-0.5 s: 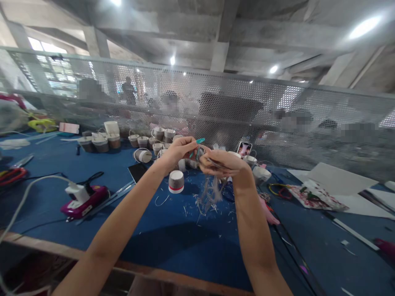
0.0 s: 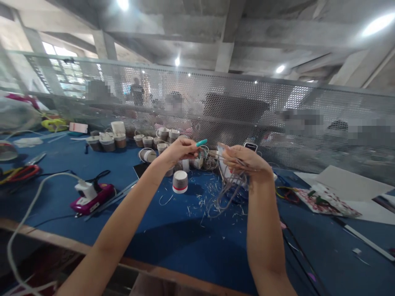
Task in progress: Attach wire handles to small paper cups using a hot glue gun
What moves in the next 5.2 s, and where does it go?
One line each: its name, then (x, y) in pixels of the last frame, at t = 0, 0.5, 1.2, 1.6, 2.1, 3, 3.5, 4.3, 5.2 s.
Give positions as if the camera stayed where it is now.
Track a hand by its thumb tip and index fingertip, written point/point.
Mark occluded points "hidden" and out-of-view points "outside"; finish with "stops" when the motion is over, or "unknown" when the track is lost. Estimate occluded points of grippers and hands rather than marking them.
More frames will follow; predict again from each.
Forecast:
long grey cord: (228, 187) (233, 188) (246, 190) (233, 185) (243, 187) (238, 180) (225, 183) (234, 184) (250, 184)
left hand: (199, 146)/(197, 151) (195, 137)/(190, 144) (167, 130)/(168, 137) (222, 169)/(223, 166) (216, 167)/(213, 170) (212, 162)/(212, 145) (203, 149)/(204, 144) (135, 127)/(136, 127) unknown
right hand: (223, 146)/(237, 162) (222, 147)/(237, 161) (243, 145)/(255, 160) (228, 143)/(240, 158) (240, 138)/(252, 152) (230, 139)/(240, 153) (227, 136)/(235, 151) unknown

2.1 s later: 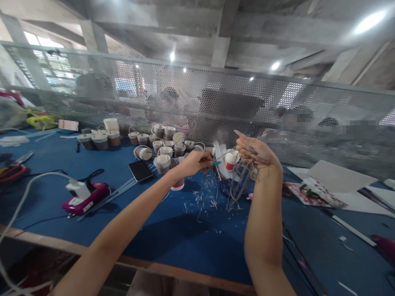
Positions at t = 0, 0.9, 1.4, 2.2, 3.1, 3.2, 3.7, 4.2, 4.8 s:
long grey cord: (239, 183) (234, 176) (222, 179) (231, 180) (246, 180) (247, 179) (250, 172) (249, 171) (239, 162)
left hand: (212, 164)/(210, 166) (209, 159)/(209, 142) (200, 146)/(200, 140) (129, 124)/(130, 124) unknown
right hand: (236, 134)/(248, 147) (227, 135)/(236, 149) (223, 132)/(232, 147) unknown

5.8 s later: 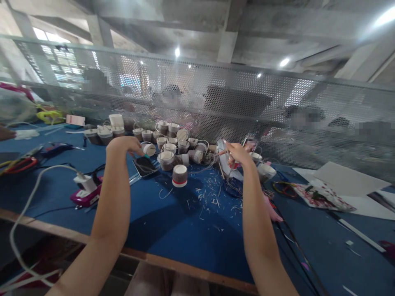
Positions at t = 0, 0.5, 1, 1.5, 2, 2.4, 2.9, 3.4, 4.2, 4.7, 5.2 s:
long grey cord: (213, 163) (223, 169) (222, 167) (214, 158) (209, 153) (209, 152) (209, 173) (206, 159) (202, 154) (208, 170) (206, 166)
left hand: (144, 148)/(140, 140) (204, 162)/(203, 143) (192, 136)/(187, 143) (170, 121)/(169, 129) (142, 118)/(143, 126) (140, 142)/(132, 144) (197, 152)/(198, 148) (183, 144)/(182, 151) (176, 152)/(178, 149) (206, 155)/(206, 155) (203, 148)/(199, 153)
right hand: (223, 142)/(228, 151) (213, 137)/(217, 149) (218, 134)/(215, 145) (209, 153)/(216, 164) (215, 157)/(218, 160) (218, 145)/(223, 155) (203, 144)/(207, 154) (208, 147)/(213, 157) (210, 147)/(215, 155) (201, 148)/(208, 157) (205, 141)/(208, 152)

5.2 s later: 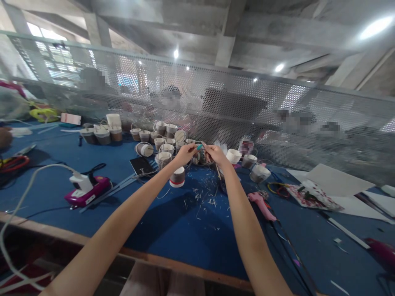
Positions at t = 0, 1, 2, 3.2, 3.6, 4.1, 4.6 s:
red and white paper cup wrapped in grey cord: (178, 177) (178, 177) (178, 177) (178, 177) (178, 174) (173, 166) (176, 176)
long grey cord: (203, 167) (201, 168) (197, 151) (208, 183) (203, 175) (195, 175) (198, 178)
left hand: (200, 149)/(196, 154) (198, 146)/(196, 151) (167, 130)/(168, 133) (207, 177)/(208, 180) (186, 180)/(182, 169) (175, 167)/(166, 157) (171, 168)/(174, 165)

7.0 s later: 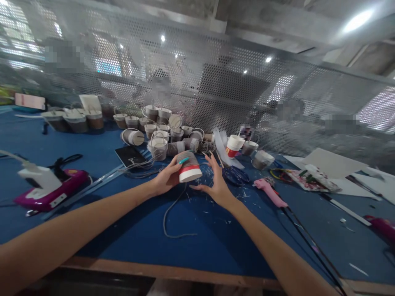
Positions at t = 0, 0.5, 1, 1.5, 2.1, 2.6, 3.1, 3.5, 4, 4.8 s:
red and white paper cup wrapped in grey cord: (188, 166) (196, 178) (193, 175) (184, 164) (183, 164) (186, 168) stops
pink hot glue gun: (269, 192) (269, 192) (269, 192) (261, 183) (266, 160) (223, 176) (219, 178) (218, 179) (220, 178) (222, 177)
left hand: (185, 162)/(187, 154) (197, 193)/(195, 164) (194, 191)/(192, 158) (191, 177)/(181, 152) (191, 177)/(179, 156) (194, 182)/(182, 160) (196, 183)/(183, 161) (196, 184)/(183, 160) (195, 182)/(183, 159) (192, 180)/(181, 158)
right hand: (197, 186)/(213, 154) (193, 186)/(203, 157) (194, 186)/(202, 159) (257, 185)/(281, 177) (258, 170)/(257, 172) (222, 178)/(219, 182) (216, 181)/(215, 184) (215, 181)/(217, 185) (216, 181)/(219, 186) (219, 179)/(223, 188)

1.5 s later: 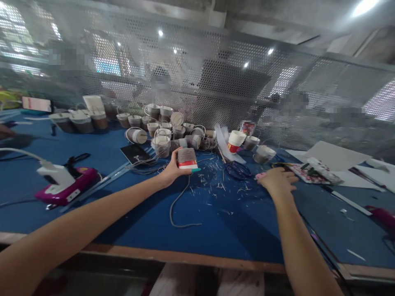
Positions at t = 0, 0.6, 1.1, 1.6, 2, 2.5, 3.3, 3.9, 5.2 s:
pink hot glue gun: (262, 176) (266, 154) (224, 169) (220, 172) (219, 172) (221, 171) (224, 170) (242, 161) (267, 183)
short grey cord end: (171, 212) (172, 213) (171, 213) (171, 213) (171, 213) (171, 213) (171, 213) (171, 212) (170, 197)
left hand: (194, 172)/(183, 148) (194, 172)/(182, 152) (197, 176)/(185, 156) (199, 177)/(185, 156) (198, 178)/(186, 156) (197, 176)/(185, 155) (195, 174)/(184, 154) (194, 171)/(180, 150) (192, 164)/(175, 148)
right hand: (258, 178)/(281, 170) (258, 163)/(258, 165) (224, 172)/(220, 175) (218, 174)/(217, 178) (217, 175)/(218, 179) (218, 174)/(221, 179) (221, 173)/(224, 181) (238, 169)/(243, 168) (182, 214)/(188, 206)

